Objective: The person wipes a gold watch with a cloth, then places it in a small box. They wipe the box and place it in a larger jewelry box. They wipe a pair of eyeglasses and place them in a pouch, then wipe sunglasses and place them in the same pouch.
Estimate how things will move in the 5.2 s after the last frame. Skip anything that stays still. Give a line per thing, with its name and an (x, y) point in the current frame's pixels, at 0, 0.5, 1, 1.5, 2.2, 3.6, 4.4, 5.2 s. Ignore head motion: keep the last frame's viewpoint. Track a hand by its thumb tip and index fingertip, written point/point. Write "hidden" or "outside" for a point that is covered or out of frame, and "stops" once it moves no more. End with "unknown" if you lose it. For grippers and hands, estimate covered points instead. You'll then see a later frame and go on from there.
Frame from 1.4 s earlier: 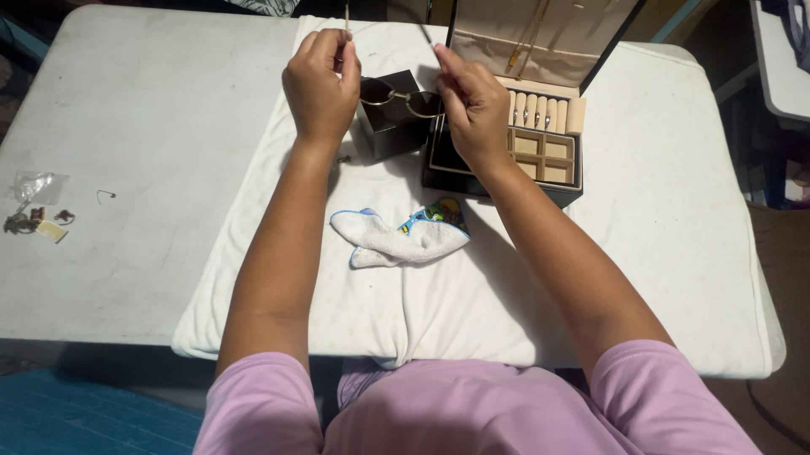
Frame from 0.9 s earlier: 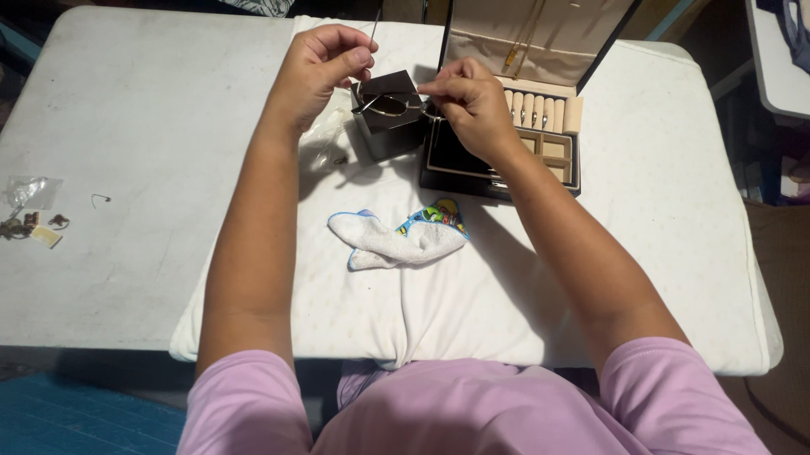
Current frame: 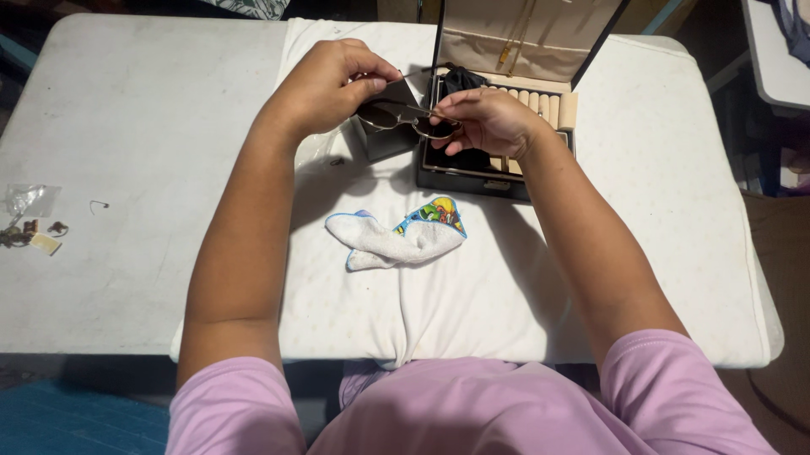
round metal-framed sunglasses: (408, 120) (409, 107) (415, 83) (423, 74) (442, 39) (460, 70) (461, 86) (455, 77)
clear plastic pouch: (321, 142) (321, 142) (337, 127) (344, 123) outside (380, 41) (417, 35) (445, 13)
left hand: (384, 88)/(395, 81) (364, 80)/(380, 72) (342, 84)/(324, 69) (353, 89)/(354, 70) (358, 26)/(359, 22) (398, 64)/(393, 44) (402, 74)/(410, 48) (437, 77)/(446, 59)
right hand: (449, 106)/(436, 115) (437, 96)/(435, 99) (429, 95)/(432, 97) (435, 94)/(433, 97) (455, 61)/(447, 67) (482, 90)/(483, 97) (484, 91)/(484, 101) (467, 79)/(468, 89)

